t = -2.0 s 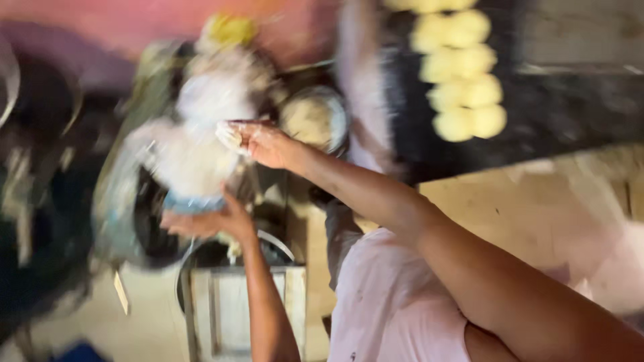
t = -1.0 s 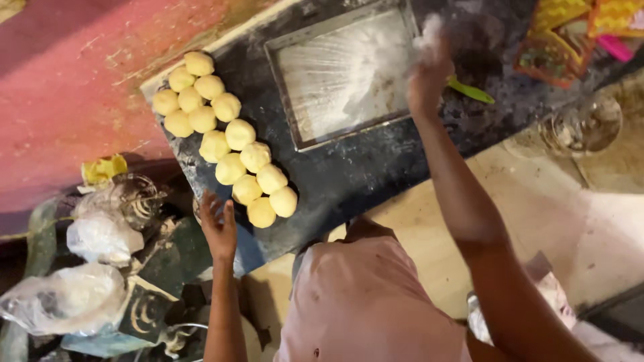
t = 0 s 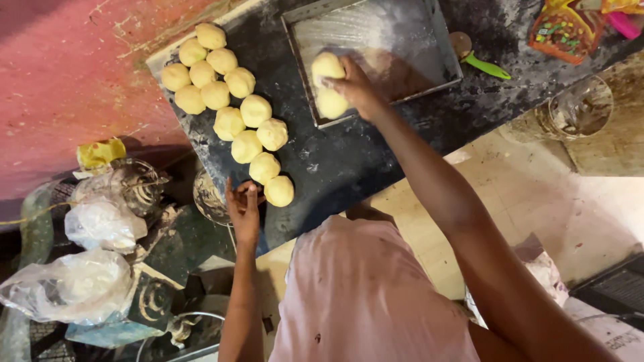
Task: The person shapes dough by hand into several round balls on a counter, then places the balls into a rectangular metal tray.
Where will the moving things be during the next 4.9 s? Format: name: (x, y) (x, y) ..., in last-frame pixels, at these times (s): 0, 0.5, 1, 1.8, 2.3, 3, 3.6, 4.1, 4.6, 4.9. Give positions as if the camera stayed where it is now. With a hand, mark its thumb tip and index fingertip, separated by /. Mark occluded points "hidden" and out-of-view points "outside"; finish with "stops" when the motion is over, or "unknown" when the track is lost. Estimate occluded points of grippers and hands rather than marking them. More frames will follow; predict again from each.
pair of dough balls: (329, 85) (320, 106) (315, 109) stops
pair of dough balls: (264, 122) (264, 122) (243, 117) (310, 61) (299, 57) stops
pair of dough balls: (272, 179) (272, 179) (272, 179) (272, 179) (284, 180) (353, 104) (338, 94) stops
pair of dough balls: (238, 135) (238, 135) (238, 135) (238, 135) (238, 135) (238, 135) (272, 154) (316, 40) stops
pair of dough balls: (227, 88) (227, 88) (227, 88) (227, 88) (227, 88) (227, 88) (227, 88) (227, 88) (227, 88) (195, 91)
left hand: (253, 188)/(230, 176) (247, 188)/(226, 178) (243, 193)/(223, 184) (241, 192)/(225, 182) (250, 170)/(268, 153) (245, 138)/(193, 123) (284, 160)/(257, 139) (277, 151)/(230, 129) (258, 181)/(233, 165) (255, 187)/(235, 170)
right hand: (322, 81)/(330, 63) (308, 97)/(319, 78) (235, 126)/(247, 102) (284, 82)/(290, 53) (279, 191)/(279, 155) (339, 101)/(352, 76) (288, 164)/(295, 118) (333, 27)/(344, 10) (253, 85)/(261, 42) (213, 108)/(207, 76)

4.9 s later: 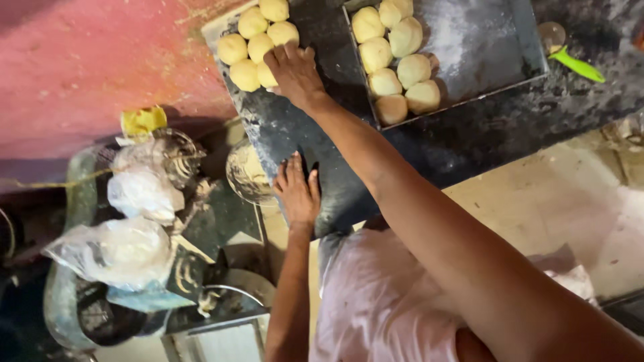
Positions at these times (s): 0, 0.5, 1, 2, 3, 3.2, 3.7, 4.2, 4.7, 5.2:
rectangular metal tray: (446, 48) (446, 48) (446, 48) (446, 48) (446, 48) (446, 48) (446, 48) (446, 48) (446, 48) (435, 11)
pair of dough balls: (276, 68) (425, 32) (441, 53) (545, 7) stops
pair of dough balls: (253, 62) (253, 62) (240, 53) (441, 3) outside stops
pair of dough balls: (279, 21) (279, 21) (279, 21) (279, 21) (298, 16) (291, 39) (502, 9) (476, 24) stops
pair of dough balls: (243, 36) (243, 36) (243, 36) (243, 36) (259, 30) (274, 39) outside outside stops
left hand: (315, 172)/(294, 153) (308, 173)/(291, 154) (265, 78)/(224, 58) (366, 59)/(330, 32) (262, 51)/(248, 7) (273, 50)/(262, 17) outside outside (285, 167)/(279, 162) (345, 83)/(338, 87)
right hand: (272, 88)/(271, 53) (408, 39)/(432, 23) (414, 70)/(429, 36) (418, 13)/outside (292, 47)/(285, 24) (280, 47)/(274, 4) (478, 43)/outside (468, 17)/outside (483, 6)/outside (477, 27)/(480, 23)

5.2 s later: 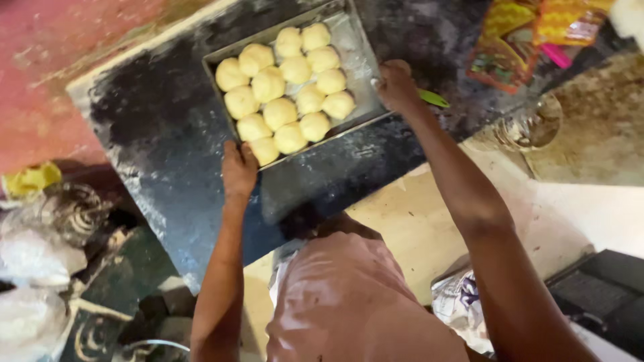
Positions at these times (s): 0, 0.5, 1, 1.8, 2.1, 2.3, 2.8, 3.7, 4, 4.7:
rectangular metal tray: (297, 85) (448, 174) outside outside outside stops
left hand: (247, 144)/(242, 147) (261, 203)/(268, 213) (454, 107)/(431, 128) (518, 62)/(519, 35) (416, 119)/(408, 100) (391, 135)/(384, 120) (427, 134)/(417, 120) (431, 124)/(437, 101) (464, 128)/(472, 109) (439, 210)/(429, 196)
right hand: (376, 82)/(380, 78) (418, 184)/(426, 144) (629, 176)/(639, 146) outside (624, 86)/(632, 76) (606, 117)/(596, 109) (637, 79)/(637, 79) unknown

